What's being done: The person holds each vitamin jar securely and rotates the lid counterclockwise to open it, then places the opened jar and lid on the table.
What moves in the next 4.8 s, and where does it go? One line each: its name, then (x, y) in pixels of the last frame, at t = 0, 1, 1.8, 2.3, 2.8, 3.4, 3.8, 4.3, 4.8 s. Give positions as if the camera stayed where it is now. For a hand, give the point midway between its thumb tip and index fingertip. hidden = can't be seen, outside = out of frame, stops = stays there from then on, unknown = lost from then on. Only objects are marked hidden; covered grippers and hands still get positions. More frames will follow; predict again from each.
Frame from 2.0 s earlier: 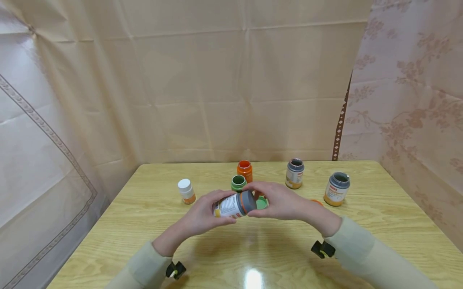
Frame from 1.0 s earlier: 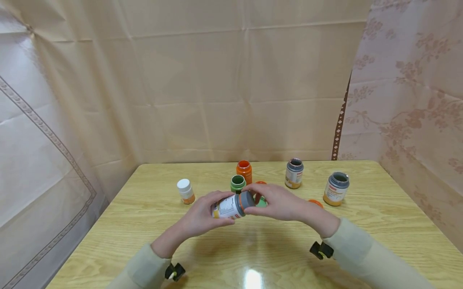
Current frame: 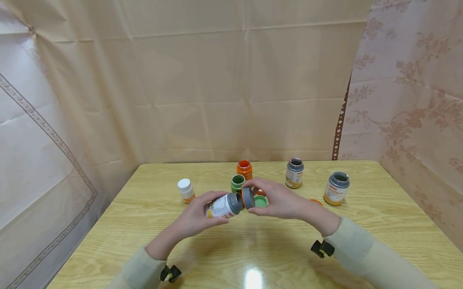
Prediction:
gray vitamin jar with white and yellow label: (224, 206) (184, 207) (165, 204) (161, 204) stops
gray and orange jar lid: (248, 197) (230, 205) (206, 211) (196, 216) (190, 224) (189, 229) stops
left hand: (230, 207) (190, 204) (169, 201) (162, 200) (162, 202) (161, 203) (161, 203) (159, 203) (149, 197)
right hand: (246, 200) (229, 206) (205, 212) (195, 218) (190, 225) (191, 229) (192, 229) (198, 221) (213, 211)

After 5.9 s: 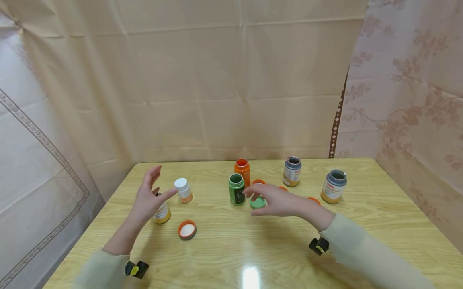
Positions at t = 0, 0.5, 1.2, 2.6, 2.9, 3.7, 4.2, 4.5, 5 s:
small white vitamin bottle with orange label: (184, 193) (184, 193) (184, 194) (187, 187) (192, 185) (216, 187) (228, 189) (233, 193) (237, 196)
small white bottle cap: (181, 183) (181, 183) (181, 183) (185, 176) (190, 173) (225, 178) (242, 183) (249, 187) (253, 190)
left hand: (168, 177) (182, 177) (182, 182) (187, 181) (194, 179) (222, 184) (236, 188) (242, 194) (245, 198)
right hand: (248, 204) (267, 202) (286, 205) (301, 197) (295, 191) (274, 180) (259, 180) (253, 185) (252, 192)

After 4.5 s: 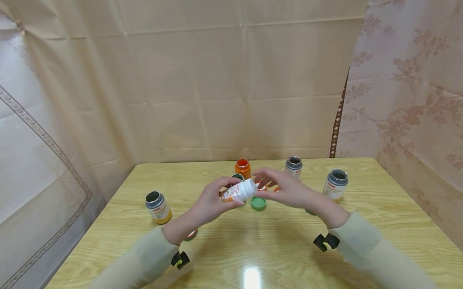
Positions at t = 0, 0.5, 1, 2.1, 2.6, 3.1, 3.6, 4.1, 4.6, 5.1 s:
small white bottle cap: (250, 187) (254, 190) (255, 192) stops
right hand: (254, 185) (253, 192) (254, 194) (254, 193) (254, 197) (254, 191) (255, 194) stops

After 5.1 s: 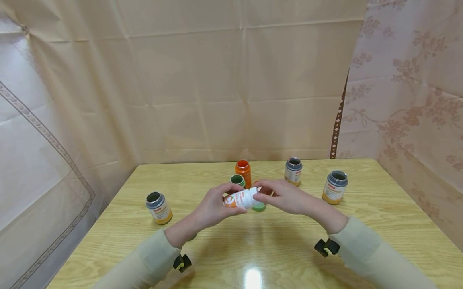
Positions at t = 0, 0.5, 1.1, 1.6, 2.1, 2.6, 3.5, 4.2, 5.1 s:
small white vitamin bottle with orange label: (237, 200) (236, 200) (236, 200) (236, 200) (236, 201) (236, 200) (229, 199) (214, 201) (214, 205)
small white bottle cap: (253, 196) (255, 196) (254, 195) (254, 196) (255, 196) (256, 195) (262, 194) (257, 202) (244, 212)
left hand: (246, 201) (246, 202) (246, 202) (246, 201) (246, 202) (245, 202) (234, 200) (219, 201) (217, 206)
right hand: (254, 195) (253, 199) (252, 192) (254, 196) (253, 199) (254, 198) (259, 196) (257, 203) (246, 213)

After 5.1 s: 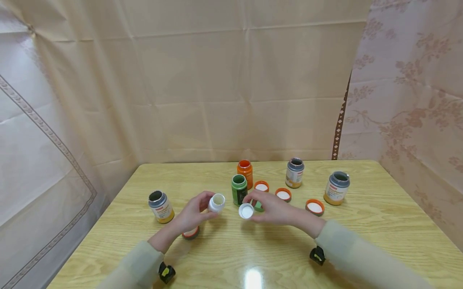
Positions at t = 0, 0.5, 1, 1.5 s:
small white bottle cap: (246, 211) (241, 216) (240, 221) (241, 223)
right hand: (248, 212) (242, 216) (241, 222) (241, 224)

